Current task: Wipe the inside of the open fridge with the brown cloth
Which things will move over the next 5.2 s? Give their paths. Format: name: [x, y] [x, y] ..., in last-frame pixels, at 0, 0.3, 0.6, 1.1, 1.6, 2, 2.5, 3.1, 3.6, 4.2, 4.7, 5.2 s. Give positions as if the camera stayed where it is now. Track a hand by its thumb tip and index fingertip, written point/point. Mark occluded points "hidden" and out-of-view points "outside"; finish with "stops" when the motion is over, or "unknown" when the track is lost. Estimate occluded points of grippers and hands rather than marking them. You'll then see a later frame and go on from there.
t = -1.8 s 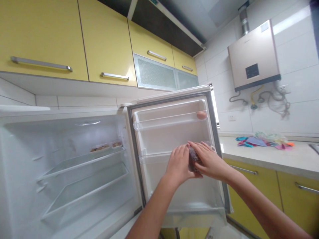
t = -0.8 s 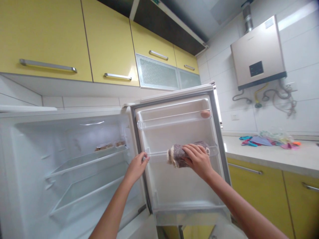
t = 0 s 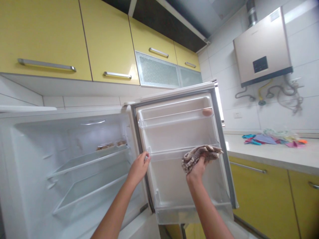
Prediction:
brown patterned cloth: [199, 157] [172, 159] [172, 160] [223, 142] [181, 133] [156, 138] [174, 137] [194, 132] [170, 134] [151, 140] [187, 133] [187, 135]
right hand: [204, 153]/[203, 153] [174, 157]/[177, 155] [172, 157]/[176, 156] [209, 149]/[218, 142] [179, 132]/[179, 127] [152, 143]/[147, 140] [177, 144]/[169, 146] [200, 135]/[189, 133] [171, 137]/[165, 130] [151, 141]/[150, 132] [188, 133]/[185, 126] [186, 133]/[185, 127]

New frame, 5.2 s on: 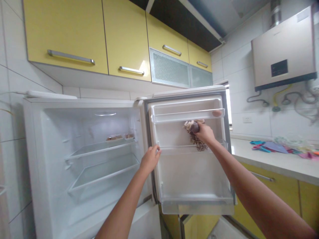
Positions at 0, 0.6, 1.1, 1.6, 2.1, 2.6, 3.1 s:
brown patterned cloth: [195, 133] [173, 145] [209, 146] [199, 148] [170, 147] [196, 147] [205, 147]
right hand: [195, 132]/[194, 125] [176, 146]/[169, 147] [213, 145]/[204, 147] [202, 150]/[195, 150] [173, 147]/[166, 147] [200, 147]/[192, 148] [209, 146]/[201, 146]

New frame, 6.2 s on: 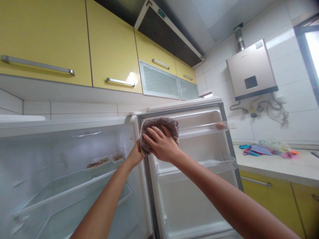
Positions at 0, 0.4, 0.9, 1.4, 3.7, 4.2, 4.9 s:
brown patterned cloth: [159, 133] [183, 131] [223, 124] [191, 135] [160, 135] [159, 142] [111, 132]
left hand: [151, 147]/[149, 136] [148, 149]/[153, 134] [153, 147]/[155, 134] [154, 139]/[155, 133] [162, 156]/[158, 148] [154, 154]/[155, 145] [124, 133]/[114, 123]
right hand: [151, 148]/[143, 136] [181, 142]/[177, 127] [218, 126]/[230, 121] [190, 133]/[190, 131] [149, 149]/[147, 133] [156, 145]/[150, 134] [196, 130]/[191, 123]

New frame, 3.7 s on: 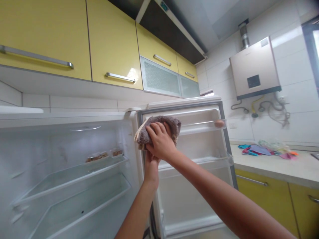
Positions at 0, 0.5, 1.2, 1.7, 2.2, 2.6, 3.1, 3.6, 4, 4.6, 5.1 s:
brown patterned cloth: [159, 131] [157, 138] [109, 125] [165, 126] [182, 125] [165, 126] [167, 126] [204, 122] [207, 122] [178, 125] [170, 125]
left hand: [160, 151]/[157, 143] [152, 149]/[153, 140] [122, 127]/[112, 116] [165, 127]/[165, 128] [186, 127]/[185, 126] [169, 128]/[166, 128] [171, 128]/[171, 128] [210, 125]/[209, 125] [213, 124]/[216, 123] [178, 127]/[181, 126] [167, 133]/[169, 128]
right hand: [148, 144]/[146, 129] [155, 140]/[149, 129] [196, 127]/[191, 119] [198, 129]/[195, 125] [202, 131]/[197, 122] [205, 133]/[197, 124] [234, 119]/[225, 116] [238, 122]/[230, 117] [234, 123]/[230, 117] [232, 124]/[228, 118] [230, 124]/[226, 119]

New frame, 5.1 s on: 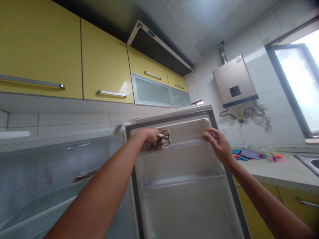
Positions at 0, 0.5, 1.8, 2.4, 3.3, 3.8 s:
brown patterned cloth: [158, 139] [186, 131] [102, 156] [116, 167] [205, 154] [183, 157]
left hand: [156, 147]/[157, 142] [187, 133]/[187, 132] [104, 152]/[105, 146] [125, 165]/[114, 160] [199, 145]/[200, 146] [179, 149]/[177, 151]
right hand: [209, 137]/[207, 132] [209, 137]/[207, 131] [208, 137]/[207, 131] [210, 138]/[208, 132] [222, 132]/[210, 132] [222, 133]/[211, 132]

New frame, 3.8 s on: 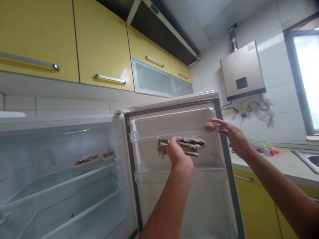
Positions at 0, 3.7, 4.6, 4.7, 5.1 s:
brown patterned cloth: [181, 145] outside outside outside outside
right hand: [224, 123]/[213, 122] outside outside outside outside

